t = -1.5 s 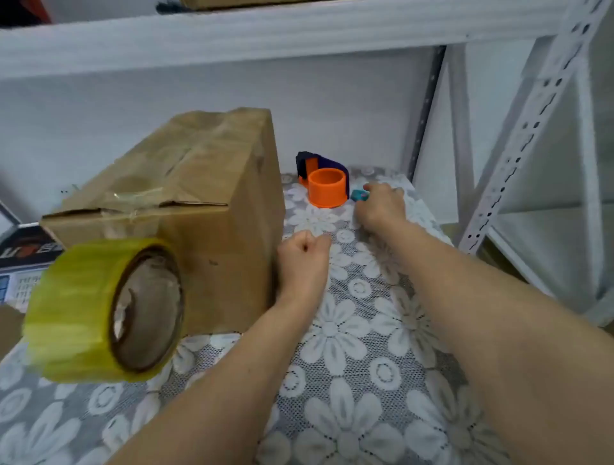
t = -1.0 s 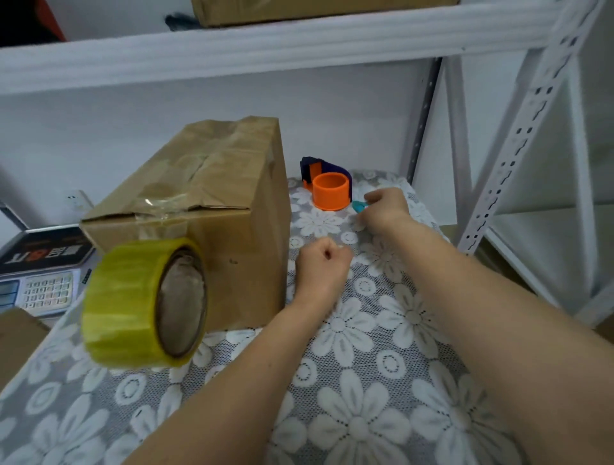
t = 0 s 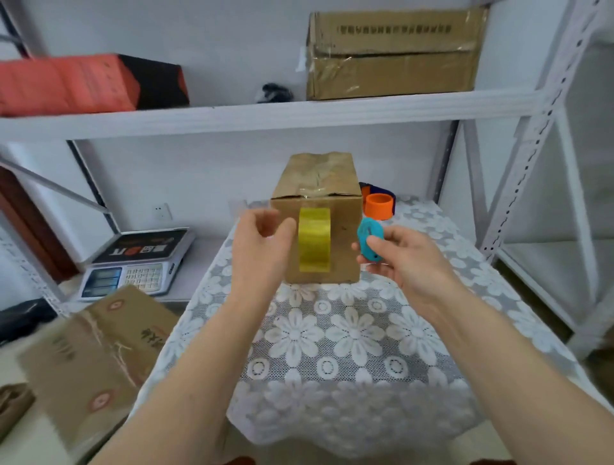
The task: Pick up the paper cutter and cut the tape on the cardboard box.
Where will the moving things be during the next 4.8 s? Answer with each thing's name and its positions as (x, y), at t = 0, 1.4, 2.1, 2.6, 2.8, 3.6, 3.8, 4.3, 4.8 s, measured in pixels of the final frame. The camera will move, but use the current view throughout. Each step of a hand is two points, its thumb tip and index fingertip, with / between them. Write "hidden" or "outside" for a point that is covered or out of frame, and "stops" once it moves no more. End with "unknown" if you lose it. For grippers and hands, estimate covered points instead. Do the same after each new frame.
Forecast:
teal paper cutter: (370, 239) (328, 190) (327, 193) (319, 202) (316, 204) (314, 203) (319, 193) (324, 197) (313, 203)
left hand: (290, 219)/(282, 212) (321, 216)/(320, 223) (323, 210)/(313, 215) (322, 212)/(312, 230) (323, 204)/(316, 221) (321, 219)/(320, 220) stops
right hand: (369, 240)/(362, 234) (323, 188)/(323, 180) (318, 193)/(320, 189) (316, 199)/(319, 197) (313, 201)/(317, 200) (309, 199)/(317, 200) (312, 191)/(318, 192) (310, 198)/(317, 200) (307, 204)/(315, 203)

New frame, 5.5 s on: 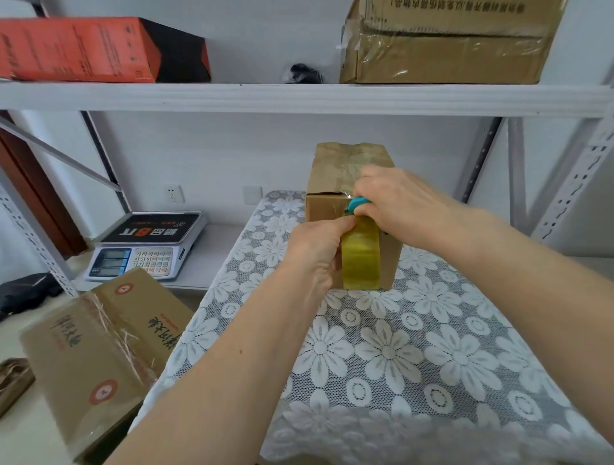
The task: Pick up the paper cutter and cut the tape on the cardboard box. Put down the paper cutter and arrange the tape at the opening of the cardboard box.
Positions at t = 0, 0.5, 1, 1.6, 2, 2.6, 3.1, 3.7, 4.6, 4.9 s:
teal paper cutter: (358, 203) (350, 203) (367, 203) (379, 204) (382, 229) (402, 274) (397, 302) (397, 311) stops
yellow tape roll: (361, 253) (359, 253) (360, 253) (360, 251) (366, 252) (346, 301) stops
left hand: (362, 222)/(356, 225) (361, 222)/(355, 226) (362, 221)/(354, 225) (360, 219)/(356, 223) (370, 234)/(369, 235) (346, 309)/(358, 307) (336, 284)/(336, 277) (313, 226)/(329, 172) (310, 225)/(331, 181) (311, 225)/(332, 181)
right hand: (350, 203)/(358, 205) (347, 201)/(359, 205) (361, 201)/(372, 203) (377, 204)/(387, 205) (394, 220)/(389, 225) (399, 273)/(396, 260) (395, 294)/(407, 294) (375, 205)/(381, 204) (331, 203)/(354, 172) (336, 213)/(354, 174)

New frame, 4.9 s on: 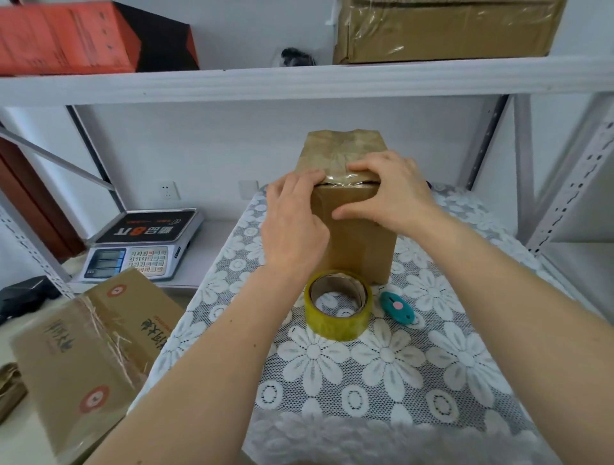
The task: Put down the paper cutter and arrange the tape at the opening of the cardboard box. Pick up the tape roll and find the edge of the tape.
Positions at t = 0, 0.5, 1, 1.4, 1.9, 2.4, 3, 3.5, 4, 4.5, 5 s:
yellow tape roll: (338, 305) (338, 305) (338, 305) (338, 305) (338, 305) (338, 305) (365, 294) (394, 299) (400, 305) (415, 304) (423, 302)
left hand: (300, 219)/(322, 170) (301, 220)/(320, 170) (299, 220)/(321, 169) (302, 220)/(321, 170) (302, 219)/(321, 170) (327, 257)/(331, 220) (376, 322)/(372, 310) (412, 335)/(399, 324) (405, 286)/(400, 301) (402, 306)/(406, 318) (411, 330)/(414, 314)
right hand: (327, 205)/(347, 162) (335, 197)/(350, 160) (334, 185)/(347, 161) (350, 189)/(362, 162) (356, 204)/(365, 164) (426, 240)/(402, 240) (418, 280)/(406, 283) (407, 282)/(401, 262) (408, 306)/(412, 265) (435, 301)/(433, 265) (449, 296)/(442, 263)

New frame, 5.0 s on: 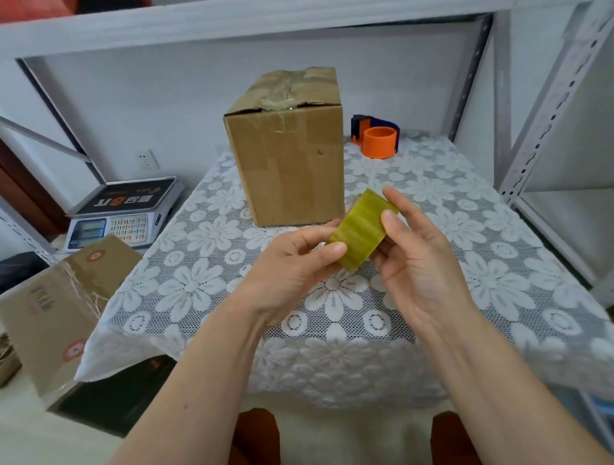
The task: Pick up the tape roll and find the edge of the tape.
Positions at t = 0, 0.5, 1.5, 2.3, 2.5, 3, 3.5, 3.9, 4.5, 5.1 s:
yellow tape roll: (363, 229) (344, 230) (345, 221) (351, 220) (363, 219) (375, 219) (379, 228) (375, 226) (373, 226) (363, 220)
left hand: (344, 253)/(354, 241) (343, 212)/(346, 238) (347, 204)/(345, 230) (365, 247)/(331, 243) (362, 253)/(350, 230) (358, 230)/(366, 232) (370, 251)/(370, 239) (361, 246)/(359, 234) (360, 247)/(358, 238) (359, 224)/(360, 221)
right hand: (379, 215)/(377, 187) (347, 229)/(349, 189) (341, 237)/(333, 225) (375, 212)/(342, 219) (397, 206)/(359, 206) (386, 203)/(360, 211) (379, 210)/(361, 212) (361, 223)/(353, 216) (393, 204)/(349, 215) (377, 204)/(345, 208)

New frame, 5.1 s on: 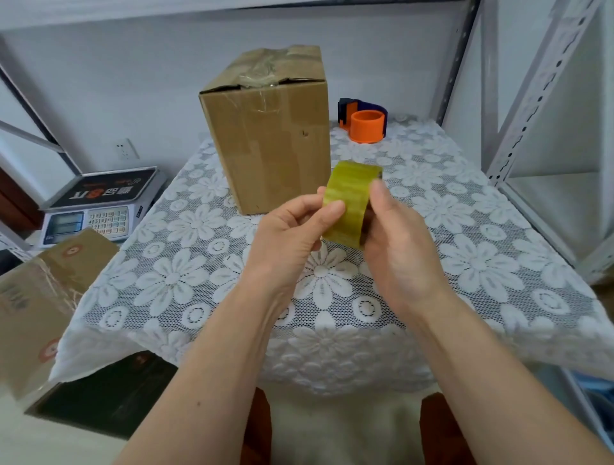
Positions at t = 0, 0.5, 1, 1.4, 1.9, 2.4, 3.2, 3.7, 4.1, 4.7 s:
yellow tape roll: (350, 203) (353, 193) (346, 195) (339, 202) (343, 199) (342, 203) (346, 197) (343, 217) (345, 226) (344, 211)
left hand: (346, 206)/(347, 204) (370, 204)/(367, 200) (356, 215)/(361, 201) (356, 224)/(354, 219) (365, 218)/(362, 209) (352, 225)/(353, 217) (329, 193)/(352, 197) (367, 235)/(347, 190) (364, 220)/(334, 232) (332, 201)/(346, 204)
right hand: (365, 184)/(331, 190) (372, 185)/(337, 184) (368, 183)/(330, 184) (356, 196)/(318, 203) (360, 191)/(321, 196) (357, 195)/(318, 200) (337, 204)/(326, 202) (354, 194)/(365, 231) (361, 189)/(346, 202) (340, 210)/(349, 155)

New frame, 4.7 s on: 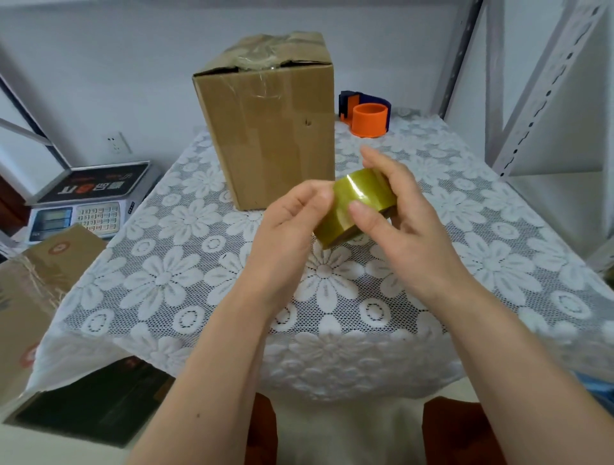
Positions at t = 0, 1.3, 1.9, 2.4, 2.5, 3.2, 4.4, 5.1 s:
yellow tape roll: (352, 205) (351, 218) (356, 217) (362, 228) (361, 232) (360, 233) (358, 202) (366, 194)
left hand: (340, 195)/(354, 198) (351, 240)/(352, 194) (384, 253)/(366, 211) (353, 217)/(369, 217) (366, 216)/(363, 227) (358, 220)/(347, 230) (373, 232)/(372, 194) (382, 221)/(367, 218)
right hand: (349, 204)/(358, 145) (359, 200)/(353, 187) (384, 175)/(368, 193) (387, 173)/(371, 197) (383, 176)/(364, 194) (379, 177)/(365, 195) (381, 186)/(345, 194) (383, 182)/(344, 185)

